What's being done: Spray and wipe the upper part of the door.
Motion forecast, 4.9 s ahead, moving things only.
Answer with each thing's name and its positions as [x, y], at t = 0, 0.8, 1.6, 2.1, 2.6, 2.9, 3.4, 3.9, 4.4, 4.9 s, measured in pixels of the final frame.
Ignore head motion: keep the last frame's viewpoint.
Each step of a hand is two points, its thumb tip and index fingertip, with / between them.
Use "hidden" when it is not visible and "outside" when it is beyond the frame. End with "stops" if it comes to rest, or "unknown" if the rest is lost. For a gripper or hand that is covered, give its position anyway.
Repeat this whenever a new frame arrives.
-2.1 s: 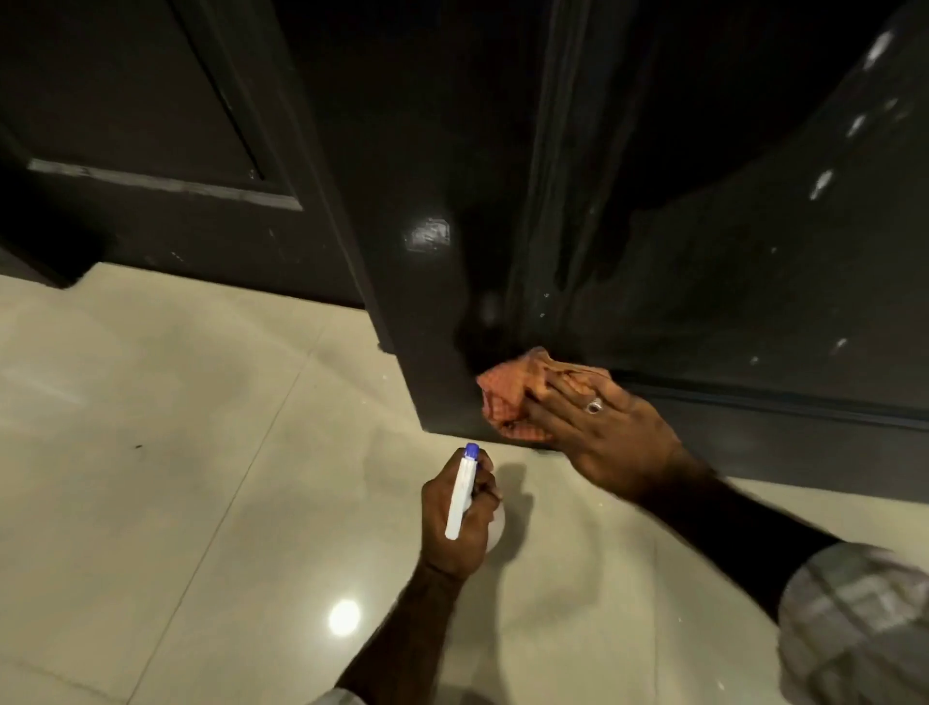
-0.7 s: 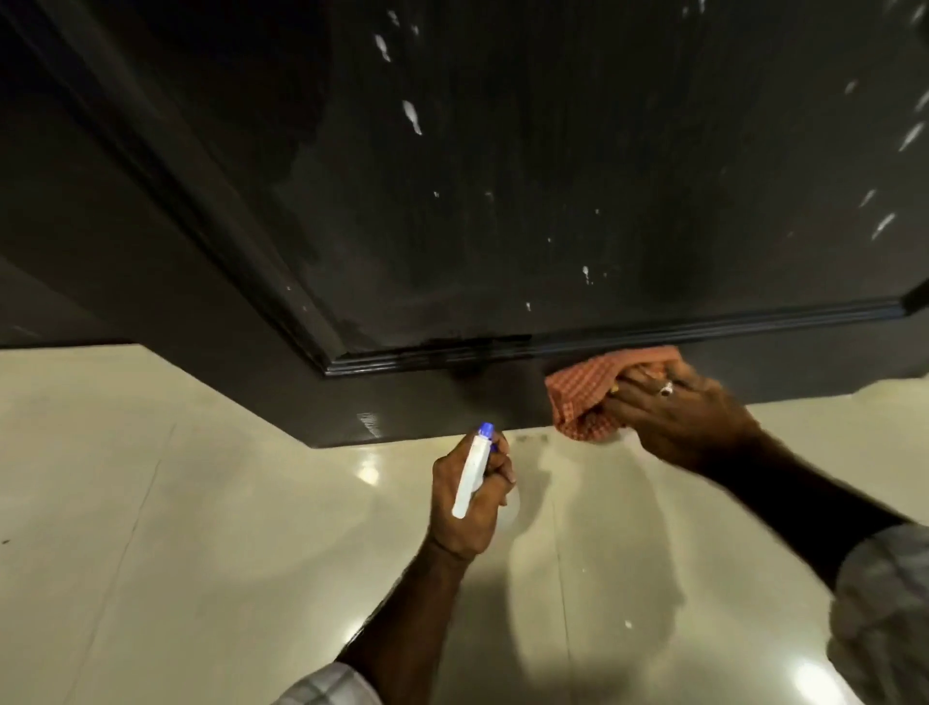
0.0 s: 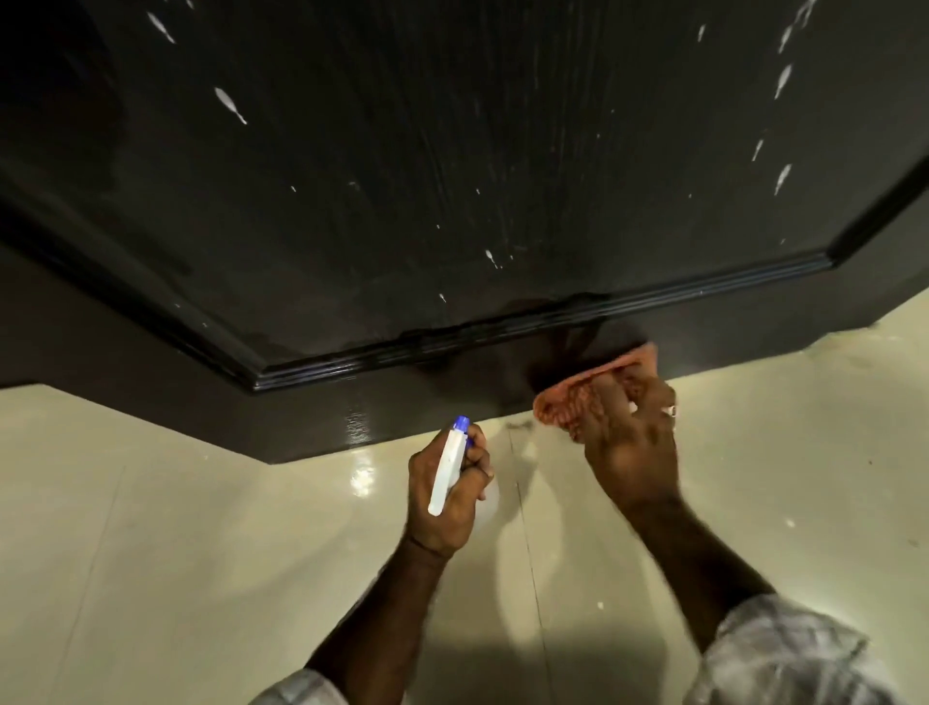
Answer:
white spray bottle with blue nozzle: [451, 472] [470, 464] [540, 429] [540, 428] [589, 420] [610, 412] [639, 408] [683, 404] [683, 390] [724, 321]
orange checkered cloth: [591, 390] [597, 373] [652, 395] [668, 390] [679, 381] [782, 299] [805, 315] [781, 349] [751, 363] [770, 344]
left hand: [483, 459]/[489, 440] [499, 454]/[503, 435] [570, 426]/[573, 410] [573, 425]/[576, 414] [617, 418]/[616, 411] [636, 412]/[641, 401] [666, 405]/[663, 400] [706, 409]/[709, 399] [713, 392]/[718, 383] [765, 315]/[773, 302]
right hand: [601, 408]/[610, 375] [605, 368]/[612, 355] [642, 386]/[651, 377] [673, 378]/[679, 371] [685, 371]/[680, 367] [760, 305]/[789, 291] [771, 327]/[801, 317] [768, 345]/[788, 329] [754, 357]/[749, 359] [811, 325]/[799, 306]

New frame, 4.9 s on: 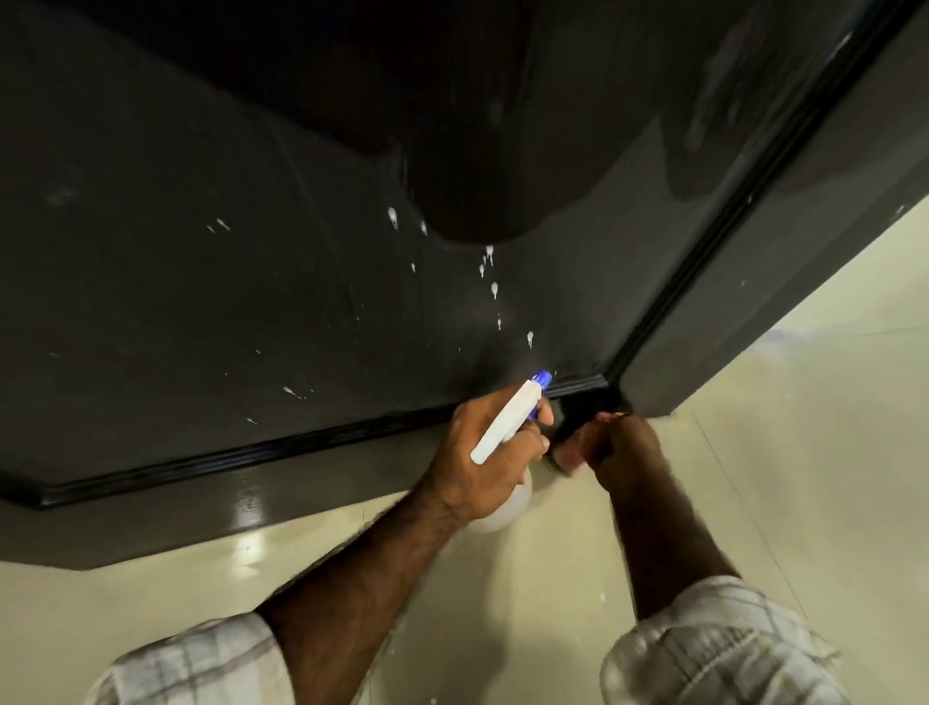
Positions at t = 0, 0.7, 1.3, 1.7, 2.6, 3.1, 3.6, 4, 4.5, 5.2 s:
white spray bottle with blue nozzle: [505, 443] [526, 428] [547, 358] [498, 363] [352, 395] [439, 367] [325, 432] [179, 631] [112, 605] outside
orange checkered cloth: [581, 440] [713, 314] outside [810, 169] outside outside [744, 228] [584, 361] [585, 304] [447, 410]
left hand: [533, 441]/[540, 429] [590, 350]/[594, 348] [650, 173]/[657, 203] [629, 110]/[627, 155] [563, 60]/[540, 145] [616, 126]/[578, 180] [445, 232]/[436, 253] [321, 475]/[346, 459] [246, 454]/[231, 468] [163, 580]/[169, 566]
right hand: [607, 426]/[601, 409] [710, 316]/[721, 300] outside [780, 194]/[754, 177] outside outside [724, 214]/[726, 222] [579, 343]/[583, 329] [524, 261]/[509, 271] [472, 328]/[472, 333]

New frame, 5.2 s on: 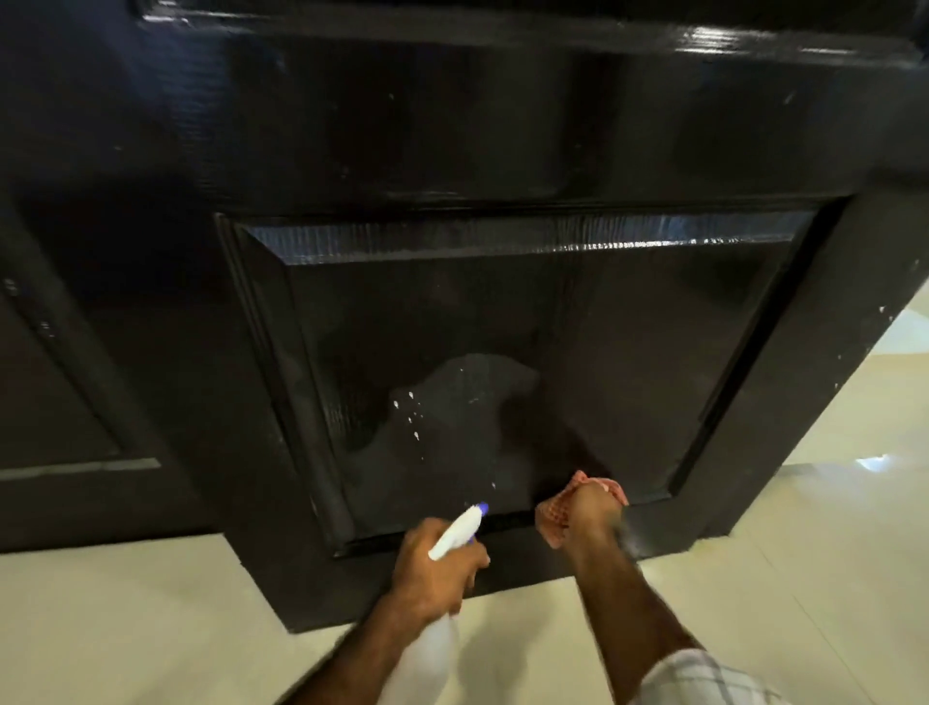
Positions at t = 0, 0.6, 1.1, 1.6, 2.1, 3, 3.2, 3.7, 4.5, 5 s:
white spray bottle with blue nozzle: [431, 622] [399, 562] [379, 569] [343, 564] [304, 640] [249, 653] [237, 685] [238, 678] [269, 595] [347, 578]
orange checkered cloth: [576, 503] [527, 486] [490, 503] [430, 370] [362, 247] [338, 529] [343, 569] [342, 565] [415, 353] [476, 412]
left hand: [489, 559]/[469, 565] [438, 484]/[435, 486] [418, 489]/[417, 496] [375, 486]/[382, 492] [347, 557]/[333, 559] [284, 561]/[272, 554] [271, 595]/[271, 595] [284, 581]/[271, 579] [301, 518]/[311, 523] [375, 507]/[386, 514]
right hand: [593, 452]/[585, 456] [509, 443]/[512, 446] [470, 523]/[463, 502] [417, 419]/[408, 408] [366, 307]/[362, 276] [366, 547]/[336, 521] [375, 578]/[353, 564] [381, 570]/[355, 550] [402, 385]/[419, 343] [463, 452]/[463, 426]

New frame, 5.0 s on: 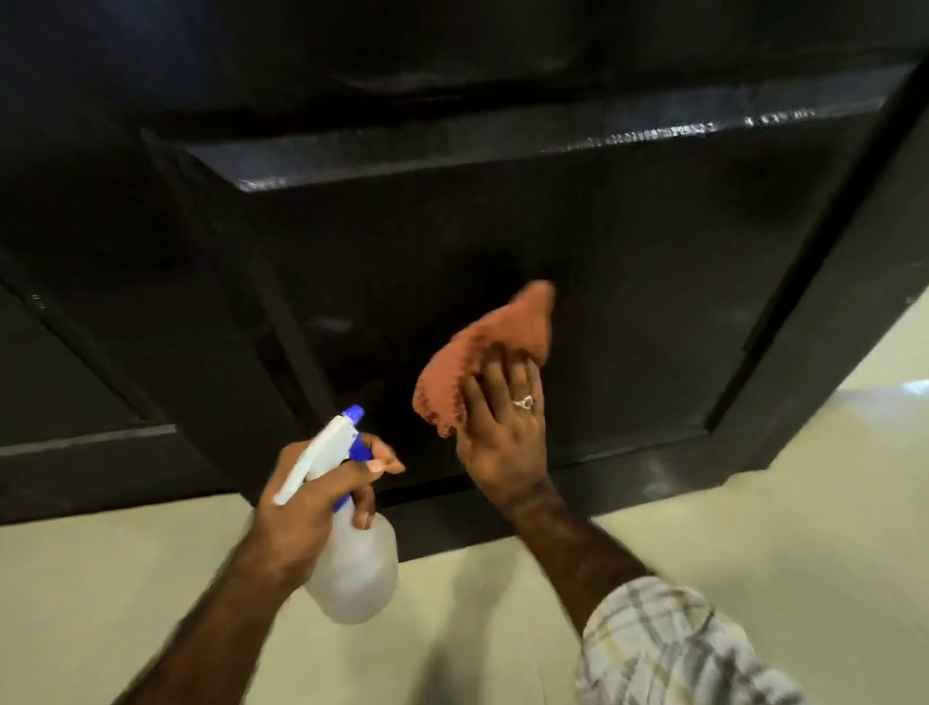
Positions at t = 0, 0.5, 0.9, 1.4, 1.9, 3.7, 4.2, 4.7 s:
white spray bottle with blue nozzle: [348, 538] [593, 458] [722, 347] [706, 351] [553, 340] hidden hidden hidden
orange checkered cloth: [482, 353] [674, 414] [810, 287] [707, 424] [722, 277] hidden hidden hidden
left hand: [373, 463]/[387, 469] [610, 415]/[625, 414] [747, 308]/[743, 315] [738, 302]/[738, 310] [633, 271]/[617, 253] unknown
right hand: [470, 398]/[469, 370] [673, 434]/[664, 407] [828, 267]/[798, 287] [705, 408]/[700, 413] [734, 283]/[729, 257] unknown

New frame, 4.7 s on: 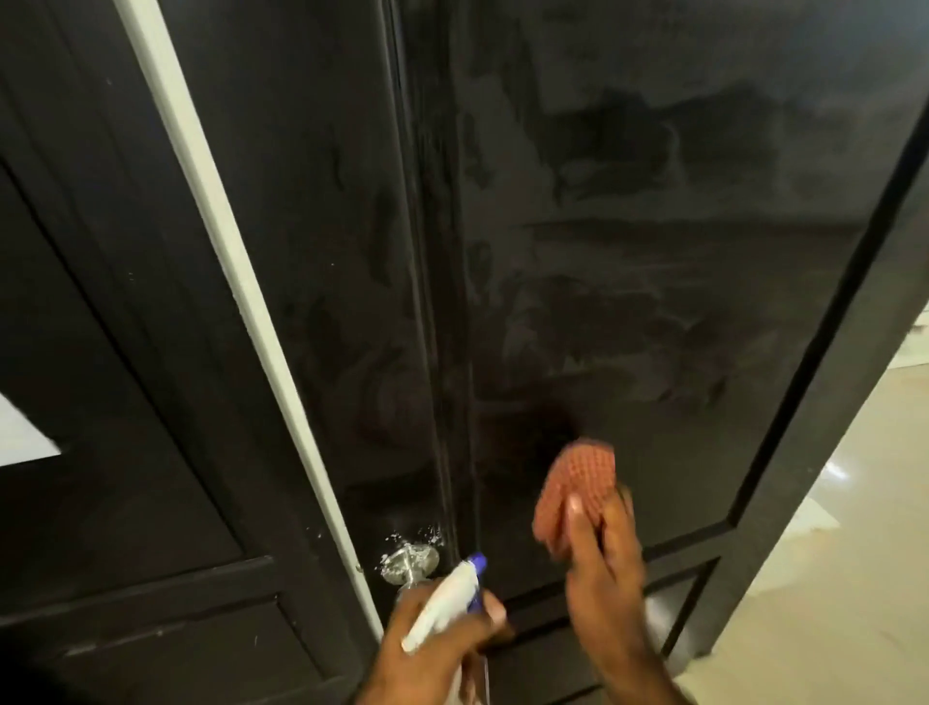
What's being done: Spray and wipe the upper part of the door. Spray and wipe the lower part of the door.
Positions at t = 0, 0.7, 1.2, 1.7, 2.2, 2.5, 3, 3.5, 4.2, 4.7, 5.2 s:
white spray bottle with blue nozzle: [447, 618] [302, 657] [177, 568] [186, 553] outside outside outside [248, 660] [255, 680] outside [260, 695]
orange checkered cloth: [575, 491] [406, 347] [359, 311] [396, 341] [495, 665] outside outside [406, 581] [416, 573] [406, 602] [404, 601]
dark paneled door with silver knob: [566, 320] [574, 299] [564, 290] [619, 283] [578, 416] [578, 416] [578, 416] [586, 436] [555, 429] [562, 426] [563, 420]
left hand: [481, 571]/[463, 591] [326, 536]/[333, 540] [241, 489]/[241, 487] [232, 471]/[257, 476] [305, 657]/[321, 662] outside outside/[336, 683] [323, 628]/[325, 609] [327, 620]/[330, 629] [323, 638]/[320, 647] [321, 619]/[320, 616]
right hand: [563, 493]/[573, 468] [377, 411]/[362, 360] [318, 374]/[309, 316] [383, 395]/[368, 343] [547, 653]/[511, 620] outside/[458, 686] outside/[408, 665] [406, 575]/[422, 564] [380, 618]/[404, 578] [417, 565]/[424, 565] [388, 578]/[413, 564]

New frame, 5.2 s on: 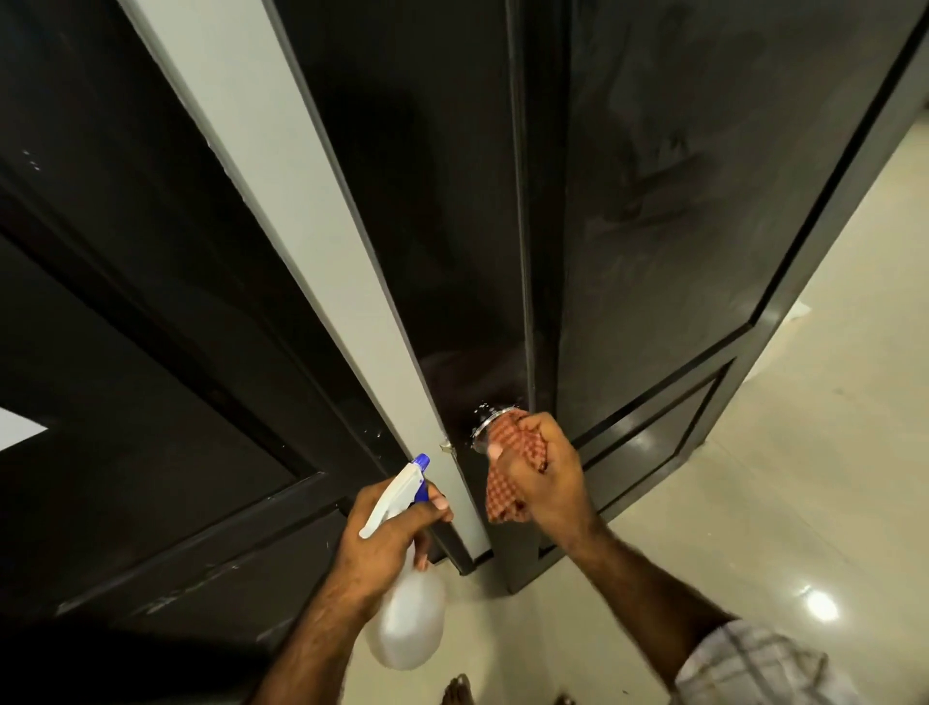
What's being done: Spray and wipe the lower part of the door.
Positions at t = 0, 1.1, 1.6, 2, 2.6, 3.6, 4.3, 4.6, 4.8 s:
white spray bottle with blue nozzle: [408, 581] [415, 573] [390, 583] [392, 575] [338, 575] [308, 561] [330, 558] [345, 573] [366, 568]
orange checkered cloth: [514, 462] [539, 461] [493, 422] [515, 434] [478, 449] [494, 432] [489, 472] [479, 475] [490, 468]
dark paneled door with silver knob: [617, 247] [611, 242] [615, 246] [616, 243] [622, 237] [663, 230] [667, 212] [627, 227] [616, 237]
left hand: [437, 501]/[435, 500] [463, 492]/[453, 505] [420, 501]/[420, 509] [419, 493]/[415, 489] [382, 500]/[389, 510] [346, 496]/[368, 480] [379, 489]/[384, 484] [394, 502]/[400, 510] [404, 491]/[410, 502]
right hand: [493, 446]/[508, 428] [520, 459]/[533, 429] [469, 481]/[465, 450] [523, 388]/[522, 392] [489, 428]/[503, 409] [456, 469]/[511, 410] [470, 454]/[492, 443] [482, 440]/[481, 457] [494, 435]/[478, 449]

